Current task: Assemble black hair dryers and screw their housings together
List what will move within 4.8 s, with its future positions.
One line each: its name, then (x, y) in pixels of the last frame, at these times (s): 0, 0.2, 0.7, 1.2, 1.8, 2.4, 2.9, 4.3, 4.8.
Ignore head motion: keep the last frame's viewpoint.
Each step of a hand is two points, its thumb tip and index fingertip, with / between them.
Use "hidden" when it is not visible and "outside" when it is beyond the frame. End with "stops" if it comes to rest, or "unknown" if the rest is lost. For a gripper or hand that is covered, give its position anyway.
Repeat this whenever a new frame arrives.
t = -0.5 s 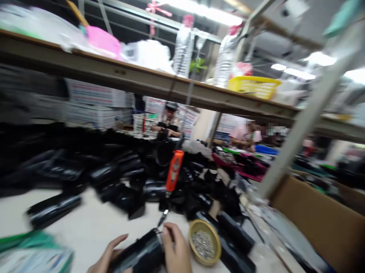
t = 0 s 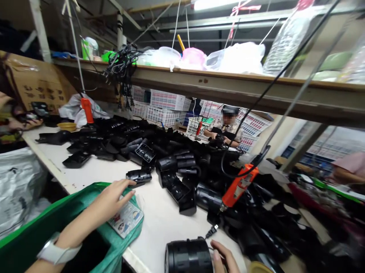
black hair dryer body with cord: (188, 261) (187, 262) (185, 264) (179, 260) (178, 263) (179, 268) outside (180, 263) (182, 264)
left hand: (136, 191)/(136, 187) (149, 220)/(152, 212) outside/(178, 233) (178, 270)/(179, 237) (175, 271)/(177, 239) outside/(184, 257) outside/(177, 253) (183, 237)/(177, 245) (181, 237)/(176, 240)

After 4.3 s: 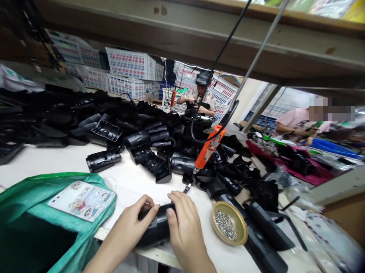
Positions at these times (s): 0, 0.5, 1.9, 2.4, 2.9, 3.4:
left hand: (158, 203)/(155, 210) (157, 203)/(154, 206) (148, 225)/(157, 225) (139, 244)/(146, 240) (140, 227)/(147, 224) (140, 226)/(145, 203)
right hand: (170, 209)/(167, 197) (174, 205)/(170, 195) (159, 220)/(153, 224) (154, 207)/(148, 213) (151, 211)/(146, 201) (157, 202)/(152, 196)

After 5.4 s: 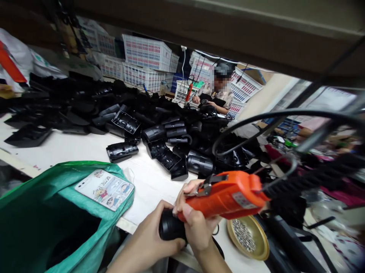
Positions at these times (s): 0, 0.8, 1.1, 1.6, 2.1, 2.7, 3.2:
black hair dryer body with cord: hidden hidden (171, 222) (182, 216) stops
orange electric screwdriver: hidden hidden hidden (301, 247) (261, 216) (272, 257) (256, 260)

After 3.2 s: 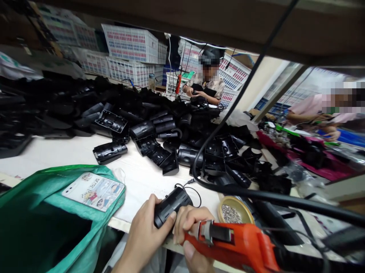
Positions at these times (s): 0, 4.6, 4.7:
black hair dryer body with cord: (172, 208) (161, 201) (165, 201)
orange electric screwdriver: (231, 244) (222, 143) (222, 143)
left hand: (172, 210)/(162, 209) (166, 214)/(157, 186) (169, 213)/(161, 185)

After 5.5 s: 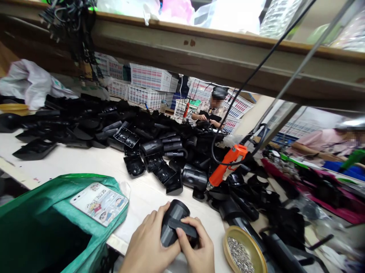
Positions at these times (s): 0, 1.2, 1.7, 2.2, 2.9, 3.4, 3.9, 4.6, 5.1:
orange electric screwdriver: (227, 165) (227, 165) (227, 165) (227, 165) (227, 165) (227, 165) (242, 211) (255, 233) (264, 225)
small metal screw: hidden hidden hidden hidden hidden hidden (176, 266) (176, 259) (185, 247)

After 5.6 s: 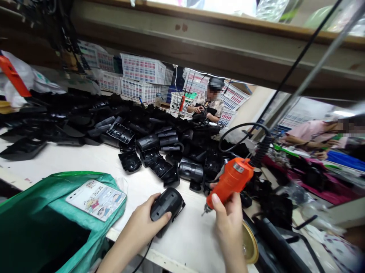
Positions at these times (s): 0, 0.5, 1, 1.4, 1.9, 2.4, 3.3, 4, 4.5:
black hair dryer body with cord: (167, 209) (164, 241) (164, 225) (164, 220) (167, 221) (166, 222) stops
orange electric screwdriver: (230, 183) (217, 158) (217, 158) (217, 158) (217, 158) (217, 158) (218, 154) (194, 166) (176, 165)
black plastic handle bracket: hidden (181, 208) (178, 222) (192, 225) (175, 222) (171, 221) (177, 236) (179, 238) (180, 239)
left hand: (167, 211)/(162, 195) (157, 265)/(160, 208) (161, 237)/(158, 201) (161, 229)/(158, 200) (164, 227)/(161, 200) (163, 231)/(160, 203) (160, 240)/(173, 223) stops
right hand: (215, 194)/(220, 187) (190, 205)/(182, 209) (188, 232)/(179, 232) (186, 216)/(188, 207) (174, 220)/(174, 215) (171, 230)/(172, 216) (230, 157)/(214, 158) (198, 176)/(206, 168) (178, 178)/(185, 170)

